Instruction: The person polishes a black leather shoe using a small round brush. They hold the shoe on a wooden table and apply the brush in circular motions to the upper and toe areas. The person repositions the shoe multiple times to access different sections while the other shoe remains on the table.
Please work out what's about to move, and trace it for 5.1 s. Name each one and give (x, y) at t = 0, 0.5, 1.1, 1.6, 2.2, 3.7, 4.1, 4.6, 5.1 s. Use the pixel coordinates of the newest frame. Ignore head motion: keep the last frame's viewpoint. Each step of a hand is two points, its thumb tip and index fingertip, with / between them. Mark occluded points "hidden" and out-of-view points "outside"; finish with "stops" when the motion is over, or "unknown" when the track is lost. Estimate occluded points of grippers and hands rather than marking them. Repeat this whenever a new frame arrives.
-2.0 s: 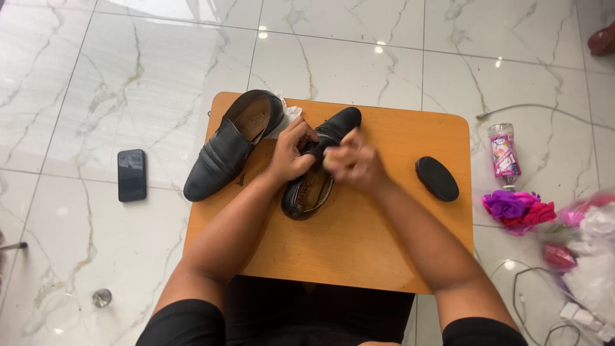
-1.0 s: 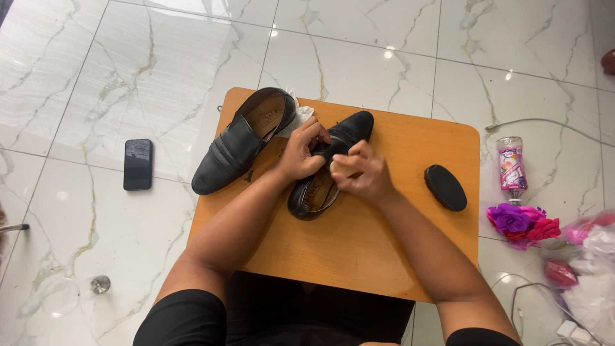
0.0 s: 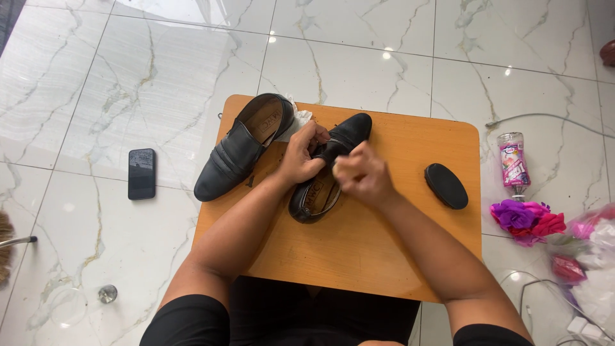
black leather loafer: (331, 164) (331, 169) (330, 166) (331, 172) (318, 183) (336, 172) stops
small round wooden brush: (340, 168) (355, 150) (339, 173) (367, 143) (353, 153) (361, 152) (353, 170) (361, 155) (362, 149)
left hand: (328, 154)/(328, 140) (331, 155)/(329, 145) (325, 156)/(328, 146) (330, 165)/(333, 146) (314, 168)/(314, 163) (336, 159)/(335, 151) stops
right hand: (335, 179)/(335, 163) (353, 152)/(354, 141) (333, 181)/(334, 164) (366, 143)/(369, 131) (353, 152)/(351, 144) (362, 154)/(356, 144) (347, 176)/(345, 158) (356, 158)/(356, 144) (358, 155)/(360, 138)

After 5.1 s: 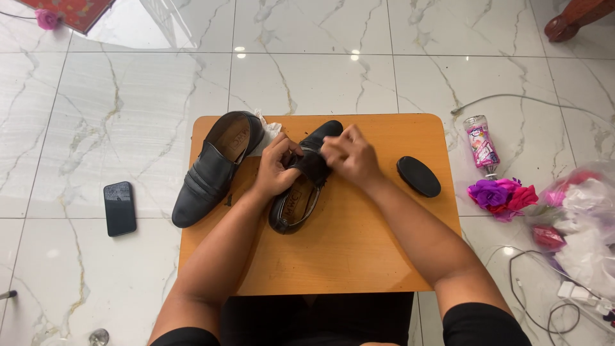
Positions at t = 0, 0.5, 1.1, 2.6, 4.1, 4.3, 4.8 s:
small round wooden brush: (329, 150) (317, 179) (316, 168) (320, 169) (329, 149) (319, 170) (332, 152)
right hand: (325, 156)/(325, 140) (315, 184)/(310, 173) (314, 182)/(309, 167) (317, 165)/(317, 163) (328, 143)/(333, 147) (317, 167)/(320, 165) (331, 147)/(331, 149)

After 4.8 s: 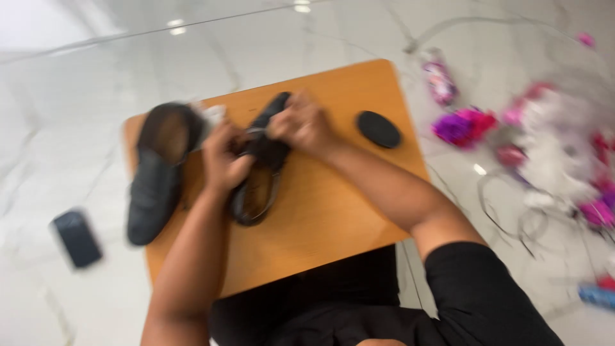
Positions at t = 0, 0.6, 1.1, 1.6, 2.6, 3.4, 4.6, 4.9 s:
black leather loafer: (261, 159) (275, 158) (259, 156) (256, 160) (255, 162) (251, 162) (248, 160) (249, 157)
small round wooden brush: (276, 129) (301, 124) (270, 162) (276, 127) (277, 118) (265, 154) (266, 151) (264, 169)
left hand: (254, 152)/(250, 141) (262, 146)/(259, 143) (253, 149)/(246, 142) (246, 151)/(236, 153) (243, 153)/(235, 154) (238, 152)/(227, 158) (237, 149)/(225, 155) (237, 148)/(225, 153)
right hand: (273, 124)/(275, 125) (299, 116)/(305, 124) (267, 162)/(270, 158) (272, 120)/(280, 122) (278, 105)/(284, 113) (264, 146)/(268, 145) (262, 147)/(267, 146) (260, 166)/(258, 161)

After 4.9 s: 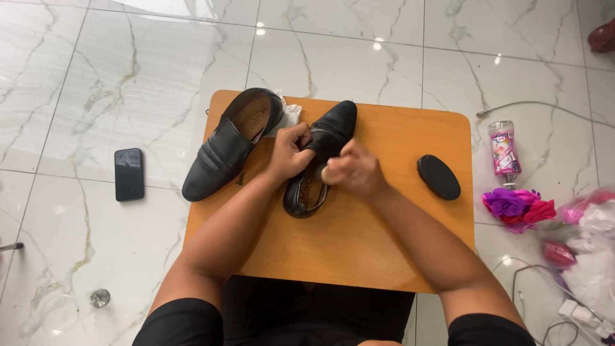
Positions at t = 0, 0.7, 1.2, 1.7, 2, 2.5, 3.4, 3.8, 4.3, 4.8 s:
black leather loafer: (320, 159) (320, 159) (325, 158) (326, 158) (325, 159) (313, 149) (315, 147) stops
small round wooden brush: (330, 174) (329, 166) (359, 128) (330, 170) (327, 171) (340, 145) (321, 183) (315, 185) (325, 170) (326, 171)
left hand: (313, 146)/(301, 147) (312, 147)/(305, 146) (314, 150)/(304, 146) (310, 152)/(304, 146) (314, 151)/(306, 147) (304, 141)/(295, 141) (305, 138)/(297, 140) (313, 141)/(302, 143) (321, 146)/(332, 132) (329, 145)/(331, 139)
right hand: (326, 170)/(327, 165) (330, 164)/(330, 157) (362, 117)/(369, 130) (331, 163)/(333, 162) (327, 165)/(328, 165) (341, 139)/(348, 142) (324, 170)/(327, 175) (317, 177)/(336, 185) (325, 177)/(331, 167) (333, 165)/(340, 166)

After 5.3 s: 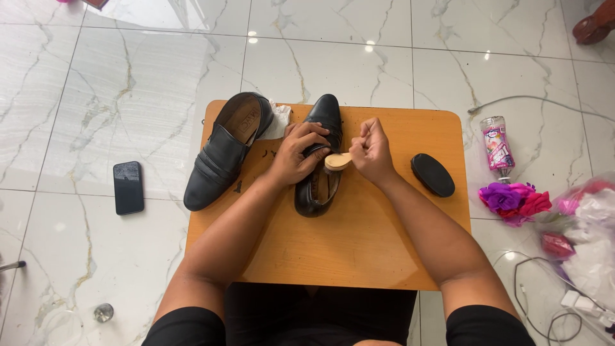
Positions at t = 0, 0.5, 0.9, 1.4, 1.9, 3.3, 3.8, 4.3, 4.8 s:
small round wooden brush: (337, 161) (329, 168) (332, 167) (350, 158) (329, 170) (365, 149) (368, 156) (351, 165) (340, 169)
right hand: (356, 143)/(362, 136) (351, 150)/(353, 145) (352, 150)/(354, 145) (372, 138)/(375, 133) (350, 150)/(354, 149) (386, 133)/(392, 133) (381, 138)/(386, 137) (357, 147)/(366, 144) (352, 145)/(361, 151)

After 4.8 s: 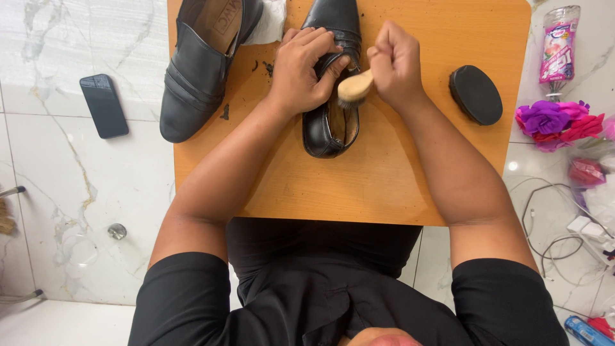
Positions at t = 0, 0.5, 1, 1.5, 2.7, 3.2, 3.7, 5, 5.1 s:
black leather loafer: (332, 63) (336, 71) (340, 64) (339, 52) (323, 83) (326, 79) (318, 72) (316, 79) (318, 78)
small round wooden brush: (355, 87) (381, 46) (341, 80) (376, 22) (352, 41) outside (357, 11) (339, 51) (354, 26)
left hand: (347, 56)/(334, 59) (324, 55)/(338, 52) (314, 40)/(329, 43) (316, 37)/(329, 39) (307, 65)/(318, 55) (305, 67)/(313, 51) (301, 69)/(307, 47) (307, 73)/(309, 50) (305, 72)/(310, 51)
right hand: (373, 50)/(387, 60) (425, 30)/(428, 47) (340, 103)/(344, 60) (370, 47)/(386, 5) (347, 57)/(356, 36) (382, 9)/(394, 8) (374, 39)/outside (358, 51)/(331, 42) (374, 27)/(349, 13)

